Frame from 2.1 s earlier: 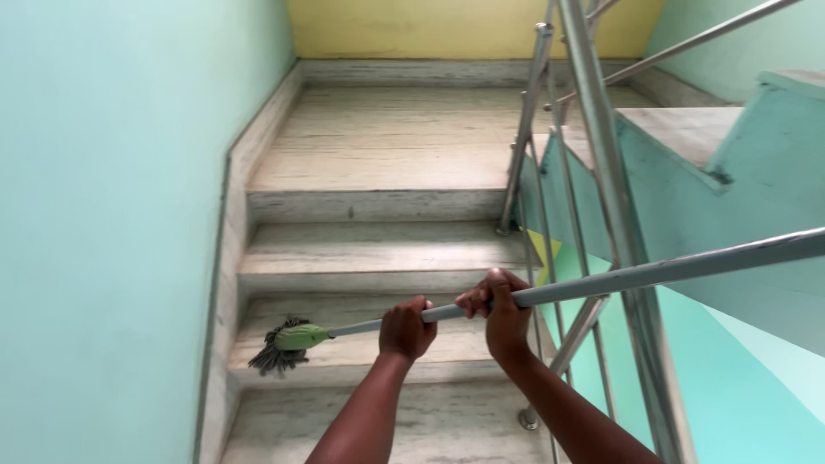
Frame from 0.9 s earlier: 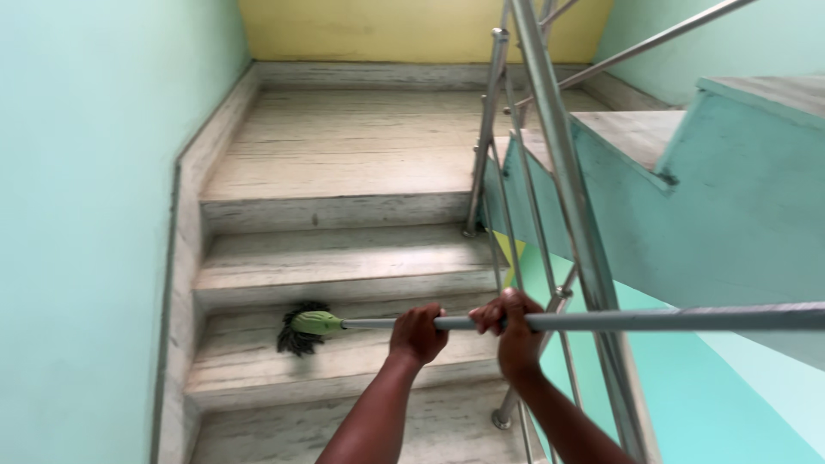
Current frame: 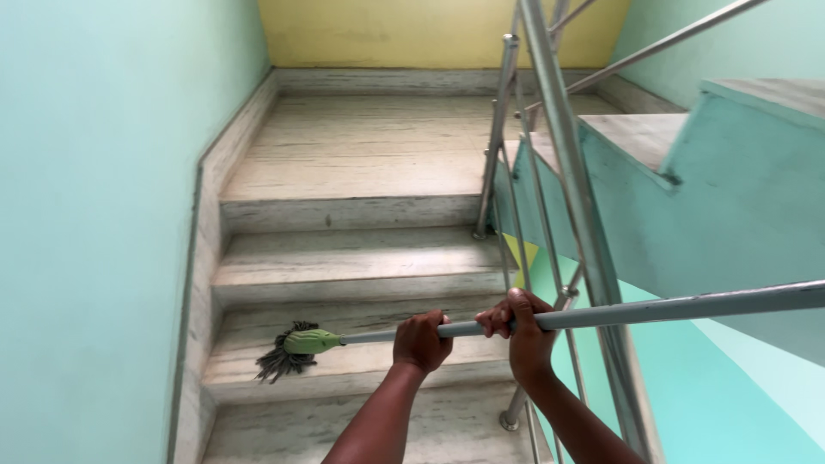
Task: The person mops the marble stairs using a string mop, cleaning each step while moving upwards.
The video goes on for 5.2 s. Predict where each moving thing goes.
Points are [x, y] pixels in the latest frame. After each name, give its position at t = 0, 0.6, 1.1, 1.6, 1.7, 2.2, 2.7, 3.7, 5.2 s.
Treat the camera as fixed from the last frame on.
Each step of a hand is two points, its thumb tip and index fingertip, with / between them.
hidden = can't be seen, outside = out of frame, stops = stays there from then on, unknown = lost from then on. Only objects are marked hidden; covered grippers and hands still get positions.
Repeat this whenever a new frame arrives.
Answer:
string mop with grey handle and green head: [464, 329] [595, 345] [651, 359] [607, 329] [607, 323] [599, 305] [614, 298] [613, 304] [556, 288]
left hand: [447, 320]/[442, 329] [573, 342]/[568, 343] [632, 357]/[625, 356] [606, 320]/[593, 327] [602, 318]/[593, 322] [592, 307]/[586, 311] [607, 301]/[595, 312] [602, 308]/[592, 312] [537, 296]/[528, 306]
right hand: [518, 289]/[506, 318] [686, 316]/[670, 347] [750, 340]/[720, 370] [676, 306]/[657, 337] [675, 296]/[657, 326] [659, 269]/[645, 299] [680, 255]/[668, 283] [691, 262]/[676, 292] [628, 236]/[619, 260]

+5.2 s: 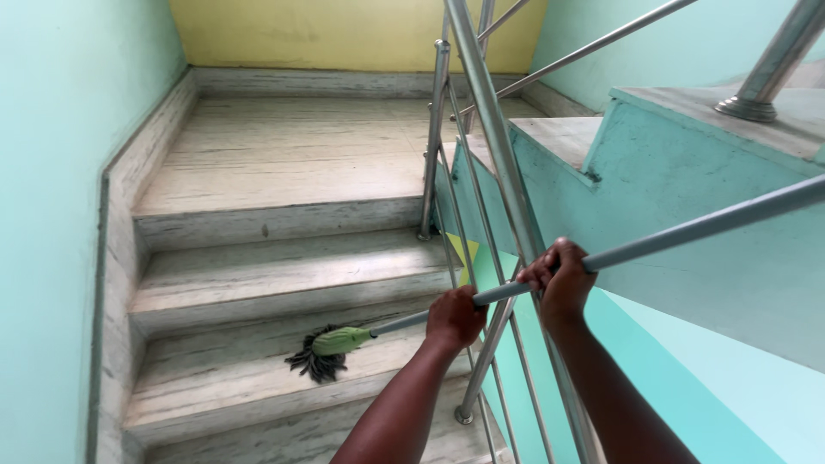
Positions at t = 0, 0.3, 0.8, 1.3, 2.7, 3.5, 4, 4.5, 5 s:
string mop with grey handle and green head: [500, 293] [456, 297] [433, 293] [422, 299] [313, 325] [312, 324] [372, 281] [343, 290] [342, 286]
left hand: [483, 301]/[476, 311] [441, 302]/[432, 309] [422, 297]/[411, 311] [408, 307]/[401, 317] [303, 320]/[298, 330] [300, 320]/[295, 332] [351, 286]/[350, 298] [338, 295]/[326, 300] [338, 286]/[330, 288]
right hand: [562, 240]/[555, 263] [510, 253]/[503, 277] [482, 237]/[476, 263] [474, 240]/[466, 265] [347, 286]/[345, 315] [343, 287]/[344, 315] [416, 229]/[411, 257] [374, 253]/[375, 278] [361, 265]/[358, 281]

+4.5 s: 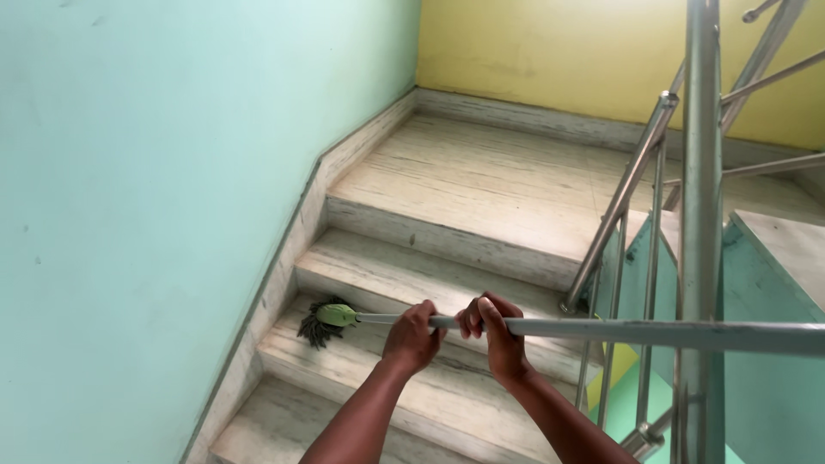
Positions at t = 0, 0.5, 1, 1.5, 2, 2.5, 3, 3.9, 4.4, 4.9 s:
string mop with grey handle and green head: [446, 322] [448, 317] [470, 307] [478, 297] [518, 293] [512, 293] [504, 298] [520, 296] [520, 306] [493, 305]
left hand: [443, 323]/[431, 323] [447, 315]/[439, 314] [448, 308]/[442, 306] [455, 302]/[448, 301] [488, 293]/[482, 306] [478, 287]/[474, 306] [476, 289]/[468, 309] [490, 291]/[480, 312] [484, 305]/[476, 325] [459, 301]/[451, 320]
right hand: [484, 299]/[478, 325] [470, 305]/[463, 320] [529, 284]/[513, 311] [536, 262]/[521, 284] [592, 245]/[585, 273] [582, 252]/[575, 272] [567, 257]/[563, 281] [601, 244]/[600, 268] [603, 251]/[599, 277] [570, 265]/[572, 291]

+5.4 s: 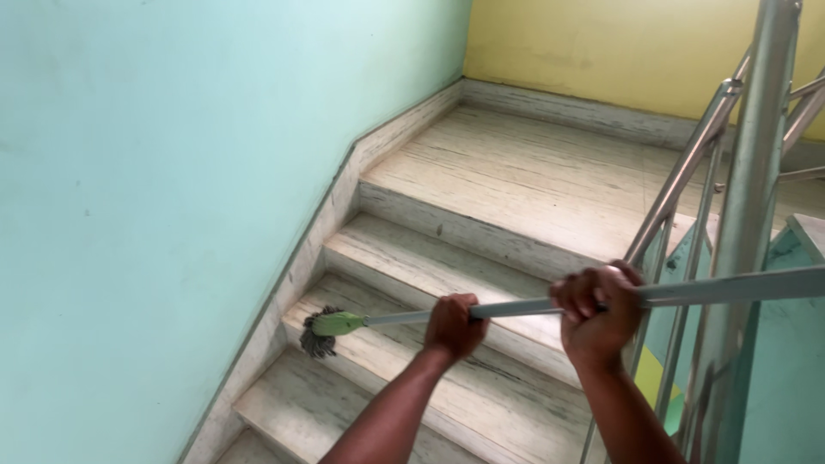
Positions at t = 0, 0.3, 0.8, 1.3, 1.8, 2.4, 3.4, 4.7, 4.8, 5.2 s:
string mop with grey handle and green head: [513, 308] [453, 302] [544, 307] [488, 289] [550, 294] [495, 294] [463, 300] [570, 301] [573, 300] [492, 301]
left hand: [482, 303]/[472, 322] [429, 295]/[427, 308] [512, 305]/[501, 317] [463, 293]/[455, 292] [527, 294]/[515, 313] [485, 293]/[476, 302] [454, 299]/[447, 309] [545, 306]/[535, 323] [550, 306]/[538, 324] [478, 293]/[469, 310]
right hand: [606, 267]/[604, 299] [508, 270]/[503, 297] [641, 264]/[631, 296] [550, 254]/[543, 276] [619, 255]/[628, 258] [530, 261]/[524, 279] [492, 276]/[486, 293] [667, 250]/[658, 270] [674, 251]/[663, 271] [549, 264]/[544, 289]

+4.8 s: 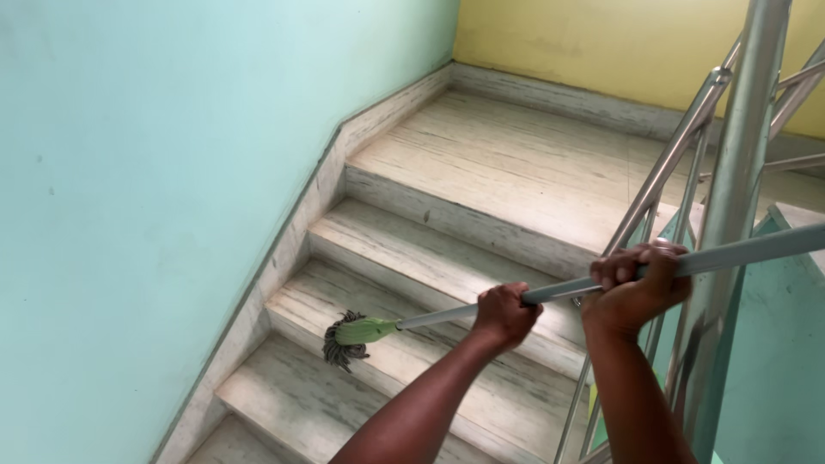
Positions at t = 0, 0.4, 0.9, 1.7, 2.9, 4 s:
string mop with grey handle and green head: [558, 290] [478, 290] [551, 300] [493, 307] [499, 330] [509, 310]
left hand: [534, 296]/[522, 313] [464, 282]/[455, 299] [528, 307]/[518, 319] [482, 308]/[474, 313] [486, 330]/[481, 334] [494, 315]/[482, 329]
right hand: [657, 243]/[646, 262] [535, 254]/[530, 279] [639, 258]/[632, 286] [550, 273]/[543, 304] [566, 303]/[548, 329] [588, 267]/[580, 297]

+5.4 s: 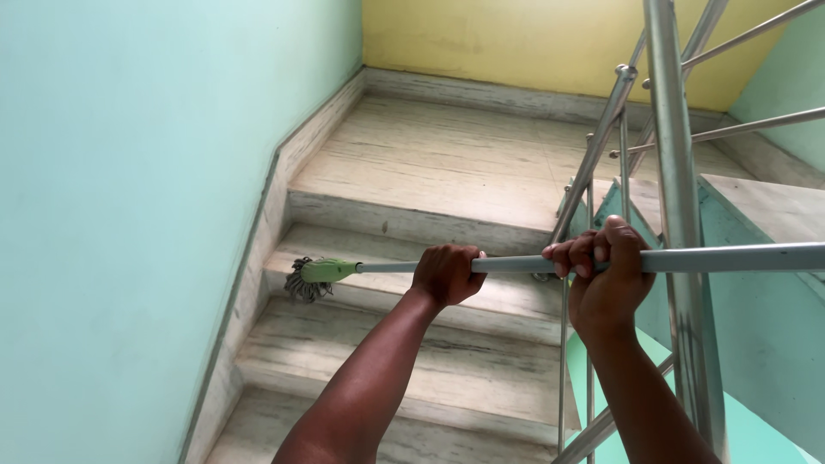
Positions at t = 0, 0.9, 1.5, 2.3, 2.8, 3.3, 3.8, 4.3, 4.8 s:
string mop with grey handle and green head: [511, 264] [489, 247] [465, 221] [448, 204] [452, 194] [502, 167] [487, 170] [534, 150] [497, 168]
left hand: [483, 256]/[471, 272] [468, 236]/[458, 252] [453, 229]/[444, 228] [443, 215]/[435, 207] [446, 202]/[435, 197] [487, 183]/[479, 185] [470, 182]/[460, 183] [521, 162]/[510, 172] [480, 182]/[472, 188]
right hand: [617, 220]/[609, 257] [562, 209]/[558, 236] [516, 180]/[513, 208] [477, 174]/[474, 195] [477, 167]/[473, 181] [548, 123]/[545, 144] [522, 129]/[520, 142] [581, 100]/[582, 113] [536, 125]/[535, 140]

